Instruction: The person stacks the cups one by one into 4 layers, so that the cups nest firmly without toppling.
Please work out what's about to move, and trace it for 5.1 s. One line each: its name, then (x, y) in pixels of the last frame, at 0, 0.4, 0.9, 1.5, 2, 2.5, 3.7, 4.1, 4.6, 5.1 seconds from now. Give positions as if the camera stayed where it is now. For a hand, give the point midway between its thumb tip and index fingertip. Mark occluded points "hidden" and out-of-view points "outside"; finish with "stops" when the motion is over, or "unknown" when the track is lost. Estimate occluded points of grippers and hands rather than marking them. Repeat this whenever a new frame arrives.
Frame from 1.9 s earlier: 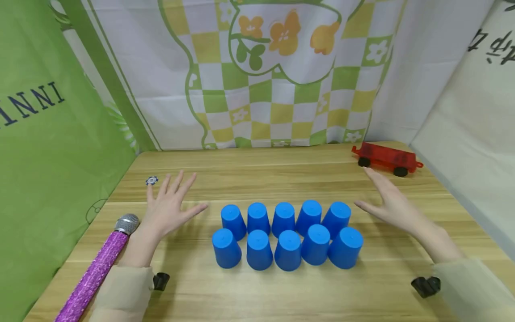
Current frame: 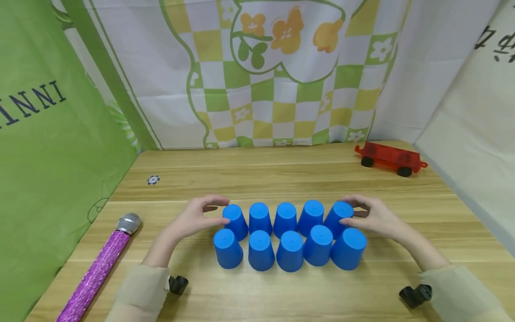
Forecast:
blue plastic cup: (339, 218) (344, 208) (346, 192) (323, 186) (312, 186) (307, 186) (299, 187) stops
blue plastic cup: (235, 221) (236, 221) (235, 221) (225, 213) (223, 199) (239, 189) (275, 186) stops
left hand: (233, 210) (238, 212) (237, 214) (227, 204) (226, 189) (243, 179) (280, 177) (281, 178) (279, 178) (261, 173)
right hand: (342, 210) (348, 198) (350, 181) (325, 176) (315, 177) (309, 178) (301, 179) (300, 179) (307, 172) (321, 177)

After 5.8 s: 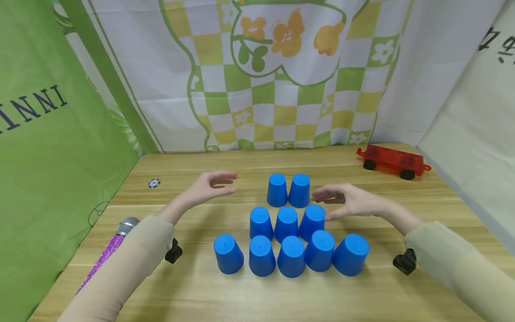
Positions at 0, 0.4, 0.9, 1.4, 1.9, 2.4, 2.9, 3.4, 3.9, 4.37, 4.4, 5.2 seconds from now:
blue plastic cup: (312, 221) (312, 221) (312, 221) (311, 221) (319, 214) (331, 196) (324, 192) stops
blue plastic cup: (261, 223) (261, 223) (261, 223) (260, 223) (261, 223) (255, 222) (241, 210) (232, 198) (245, 193) (252, 192) stops
left hand: (239, 183) (239, 190) (256, 206) (266, 215) (266, 216) (259, 214) (244, 200) (236, 187) (249, 184) (257, 183) stops
right hand: (320, 205) (317, 211) (315, 214) (315, 214) (324, 202) (335, 185) (327, 182) stops

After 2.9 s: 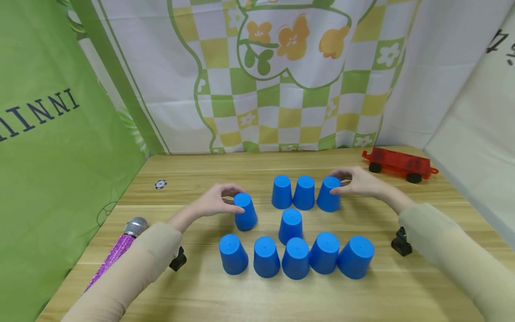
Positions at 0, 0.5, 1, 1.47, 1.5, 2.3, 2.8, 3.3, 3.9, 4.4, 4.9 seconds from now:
blue plastic cup: (245, 211) (236, 199) (249, 194) (257, 193) stops
left hand: (249, 201) (241, 189) (254, 185) (261, 184) (262, 184) (264, 184) (264, 184) (258, 182) (243, 180) (221, 182) (215, 207)
right hand: (332, 184) (330, 184) (331, 185) (331, 185) (331, 185) (331, 185) (342, 179) (363, 188) (372, 219) (367, 238) (359, 244)

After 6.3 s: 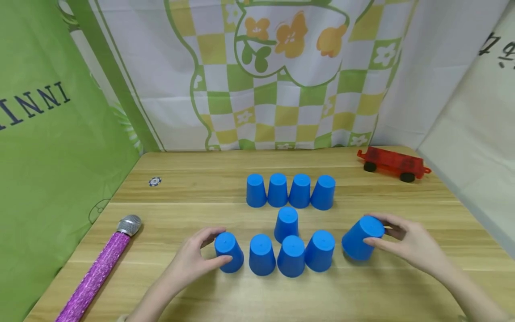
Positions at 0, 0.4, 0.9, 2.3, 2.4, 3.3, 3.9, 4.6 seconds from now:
blue plastic cup: (362, 238) (364, 206) (341, 173) (316, 169) stops
blue plastic cup: (229, 252) (229, 252) (227, 248) (246, 174) (249, 170) (264, 167) stops
left hand: (233, 242) (234, 243) (230, 237) (249, 164) (251, 161) (269, 156) stops
right hand: (369, 226) (371, 195) (346, 162) (319, 157) (319, 157) (318, 158) (318, 158) (337, 152)

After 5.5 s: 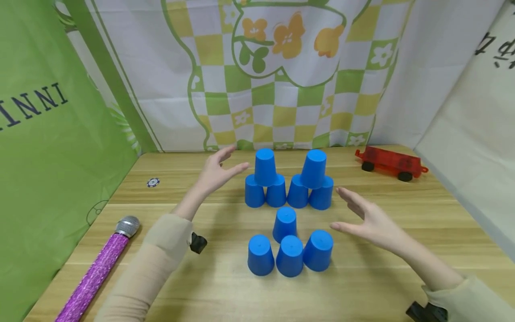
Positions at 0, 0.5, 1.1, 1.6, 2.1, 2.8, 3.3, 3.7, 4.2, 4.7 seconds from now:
blue plastic cup: (318, 250) (318, 250) (318, 250) (318, 250) (325, 242) (340, 187) (315, 145) (298, 140) (290, 146) (288, 159)
blue plastic cup: (261, 255) (261, 255) (261, 255) (261, 255) (261, 255) (261, 255) (261, 255) (260, 255) (253, 246) (241, 226)
left hand: (246, 154) (235, 157) (238, 196) (249, 225) (267, 240) (269, 244) (268, 245) (266, 245) (258, 234) (245, 217)
right hand: (338, 206) (324, 229) (321, 238) (319, 239) (328, 230) (349, 177) (322, 135) (303, 129) (292, 135) (288, 149)

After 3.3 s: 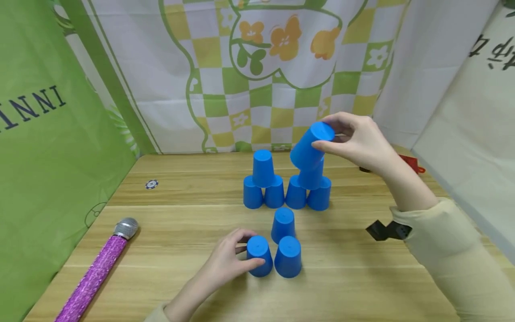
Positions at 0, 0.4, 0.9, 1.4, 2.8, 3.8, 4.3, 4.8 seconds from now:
blue plastic cup: (312, 146) (295, 141) (287, 147) (286, 160) (286, 168) stops
blue plastic cup: (259, 256) (259, 256) (251, 247) (239, 227) (256, 145) (268, 136) (272, 138) (274, 138)
left hand: (266, 245) (265, 246) (256, 235) (243, 217) (260, 134) (273, 125) (278, 125) (279, 127)
right hand: (319, 135) (300, 130) (289, 136) (285, 150) (288, 157) (305, 143) (327, 162) (325, 195)

